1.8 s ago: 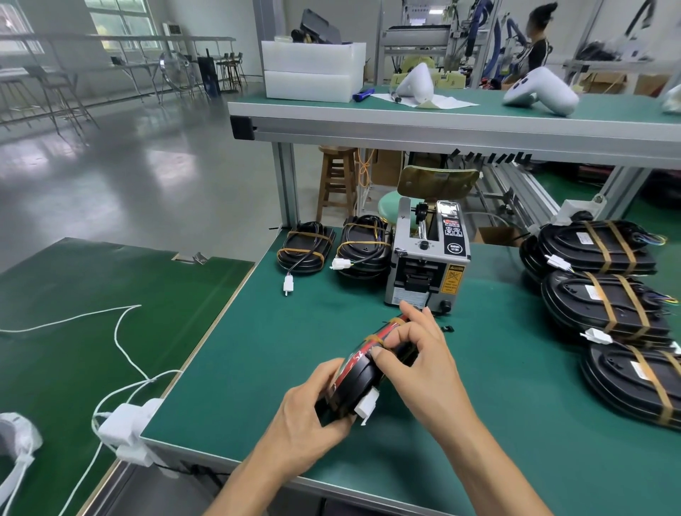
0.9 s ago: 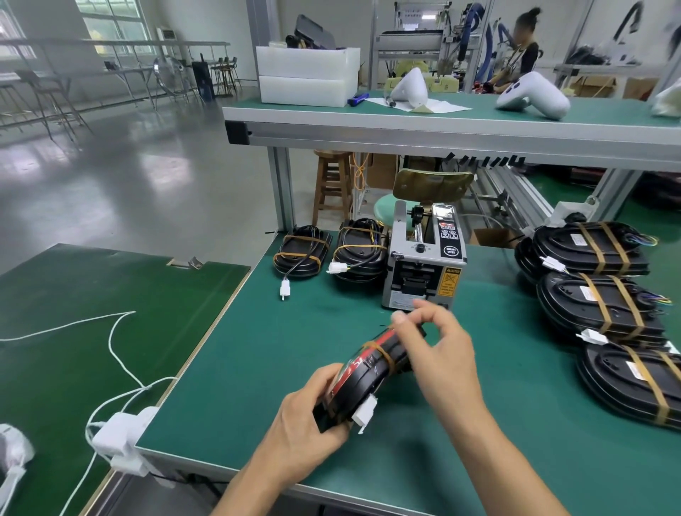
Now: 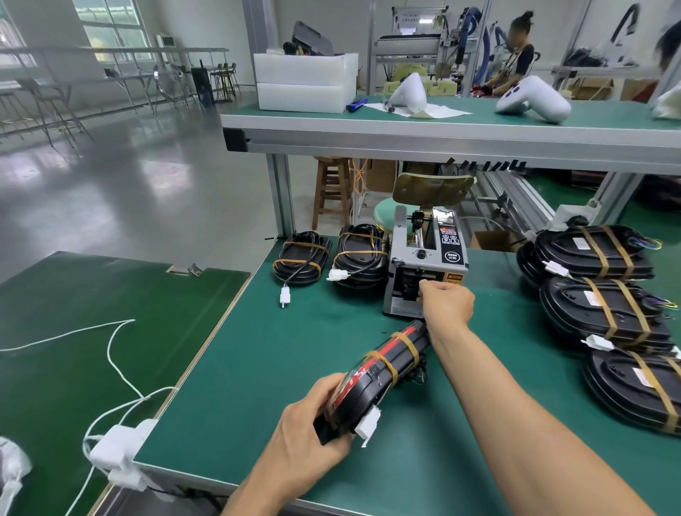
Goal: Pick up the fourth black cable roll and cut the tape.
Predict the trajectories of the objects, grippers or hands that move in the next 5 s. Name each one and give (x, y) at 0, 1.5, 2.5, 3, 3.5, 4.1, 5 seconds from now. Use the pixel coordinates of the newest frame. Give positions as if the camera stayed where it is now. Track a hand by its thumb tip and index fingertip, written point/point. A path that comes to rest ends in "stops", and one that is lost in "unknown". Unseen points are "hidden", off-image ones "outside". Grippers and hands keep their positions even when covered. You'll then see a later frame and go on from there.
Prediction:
right hand: (426, 288)/(418, 290) (427, 331)/(430, 338) (421, 330)/(425, 340) (422, 330)/(424, 338) (421, 333)/(425, 338) (421, 329)/(420, 329) (379, 365)/(411, 326)

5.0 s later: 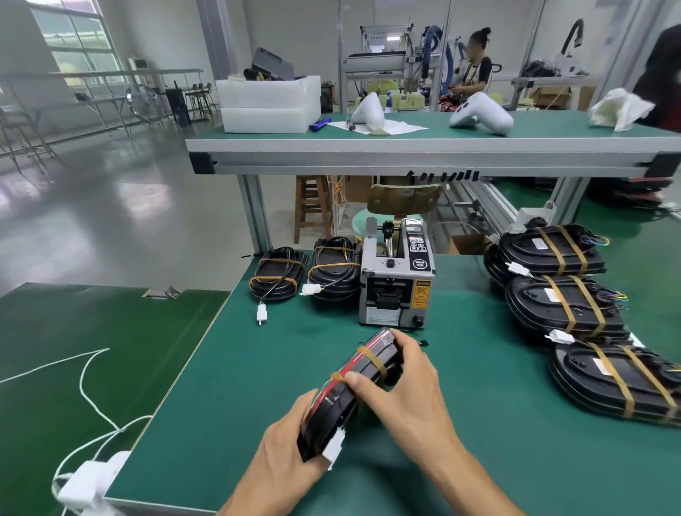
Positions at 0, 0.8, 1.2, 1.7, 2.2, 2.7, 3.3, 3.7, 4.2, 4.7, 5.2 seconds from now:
black oval cable roll with tan bands: (351, 390) (318, 396) (301, 389) (302, 385) (316, 392) stops
right hand: (349, 376)/(380, 334) (287, 430)/(291, 376) (390, 333)/(387, 322) (398, 299)/(397, 290) (395, 295)/(390, 292) (393, 297)/(392, 300) (352, 325)/(353, 334) (339, 341)/(338, 350) (339, 347)/(341, 355) stops

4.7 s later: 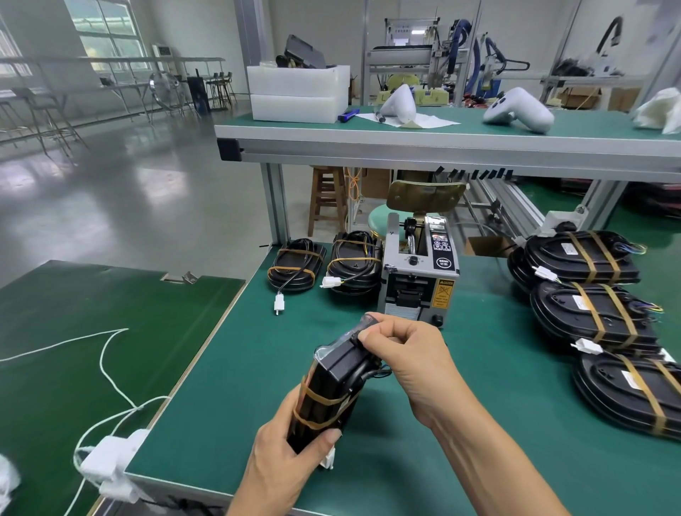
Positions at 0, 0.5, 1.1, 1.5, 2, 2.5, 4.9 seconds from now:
black oval cable roll with tan bands: (332, 386) (332, 386) (330, 389) (331, 389) (327, 393) (330, 390) (304, 254)
left hand: (341, 435)/(321, 377) (342, 434)/(321, 378) (343, 439)/(321, 378) (343, 440)/(321, 380) (338, 436)/(316, 377) (338, 438)/(321, 382) (274, 236)/(287, 269)
right hand: (361, 341)/(365, 352) (360, 342)/(365, 353) (359, 343)/(364, 347) (359, 333)/(364, 331) (348, 340)/(364, 324) (361, 330)/(368, 313) (351, 398)/(343, 401)

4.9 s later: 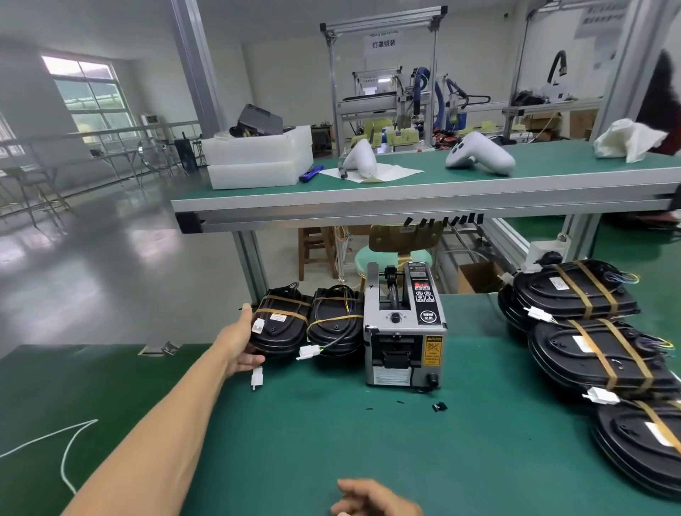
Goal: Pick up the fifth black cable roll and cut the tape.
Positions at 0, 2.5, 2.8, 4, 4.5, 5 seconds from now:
black oval cable roll with tan bands: (281, 317) (266, 314) (264, 326) (313, 444) (328, 451) (331, 448)
left hand: (247, 303)/(265, 336) (260, 332)/(239, 328) (250, 347)/(230, 341) (267, 487)/(290, 483) (282, 500)/(318, 494) (276, 497)/(329, 490)

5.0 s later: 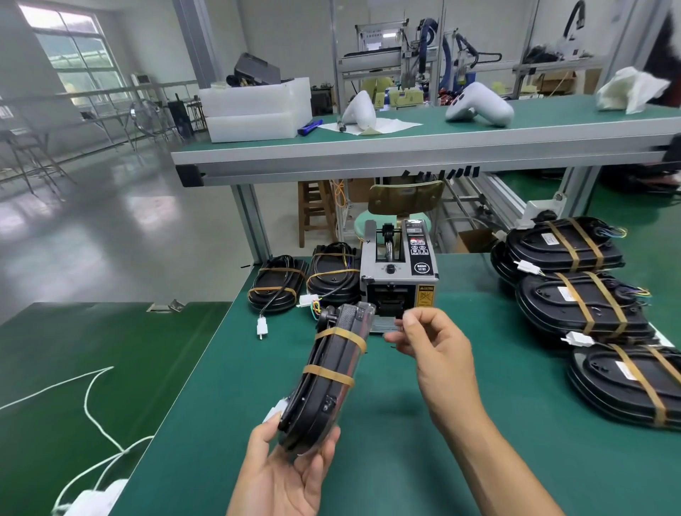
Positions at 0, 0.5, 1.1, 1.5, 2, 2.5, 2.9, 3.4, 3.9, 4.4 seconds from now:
black oval cable roll with tan bands: (328, 376) (261, 325) (248, 275) (272, 271) (276, 272) stops
black oval cable roll with tan bands: (632, 383) (632, 383) (632, 383) (632, 383) (632, 383) (632, 383) (632, 383) (642, 383) (643, 389) (463, 375)
left hand: (280, 412)/(326, 409) (225, 360)/(246, 354) (234, 290)/(228, 296) (261, 278)/(251, 288) (271, 276)/(256, 283) (265, 297)/(241, 305) (295, 392)/(302, 396) (301, 401)/(309, 406) (304, 399)/(310, 404) (357, 383)/(378, 365)
right hand: (404, 315)/(399, 322) (438, 339)/(435, 347) (438, 344)/(435, 347) (445, 329)/(447, 355) (451, 335)/(445, 342) (452, 333)/(443, 338) (506, 357)/(498, 391) (602, 426)/(639, 380) (621, 434)/(651, 399) (468, 449)/(491, 389)

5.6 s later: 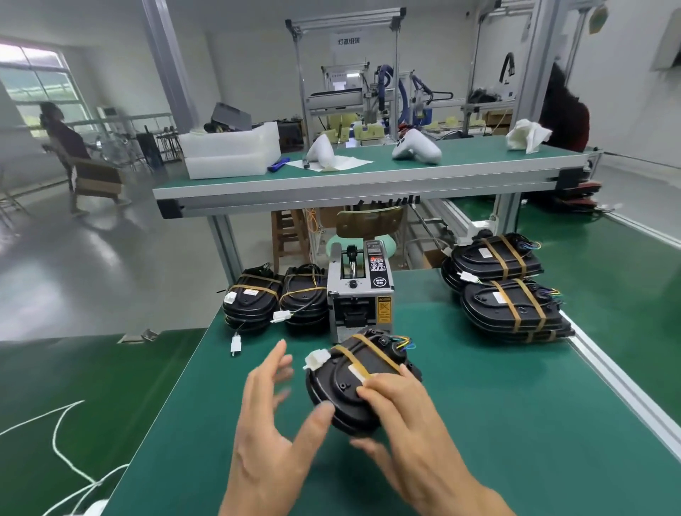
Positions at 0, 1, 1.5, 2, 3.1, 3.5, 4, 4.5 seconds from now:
black oval cable roll with tan bands: (360, 381) (373, 387) (357, 409) (345, 413) stops
left hand: (332, 408)/(290, 344) (387, 432)/(365, 403) (301, 414)/(291, 362) (316, 418)/(318, 396) (317, 424)/(325, 403) (319, 424)/(324, 403) (319, 422)/(326, 396) (317, 418)/(326, 400)
right hand: (352, 429)/(364, 385) (365, 401)/(375, 378) (387, 411)/(351, 376) (377, 410)/(342, 373) (361, 319)/(355, 323) (362, 312)/(366, 314) (359, 309)/(366, 316) (344, 370)/(343, 371)

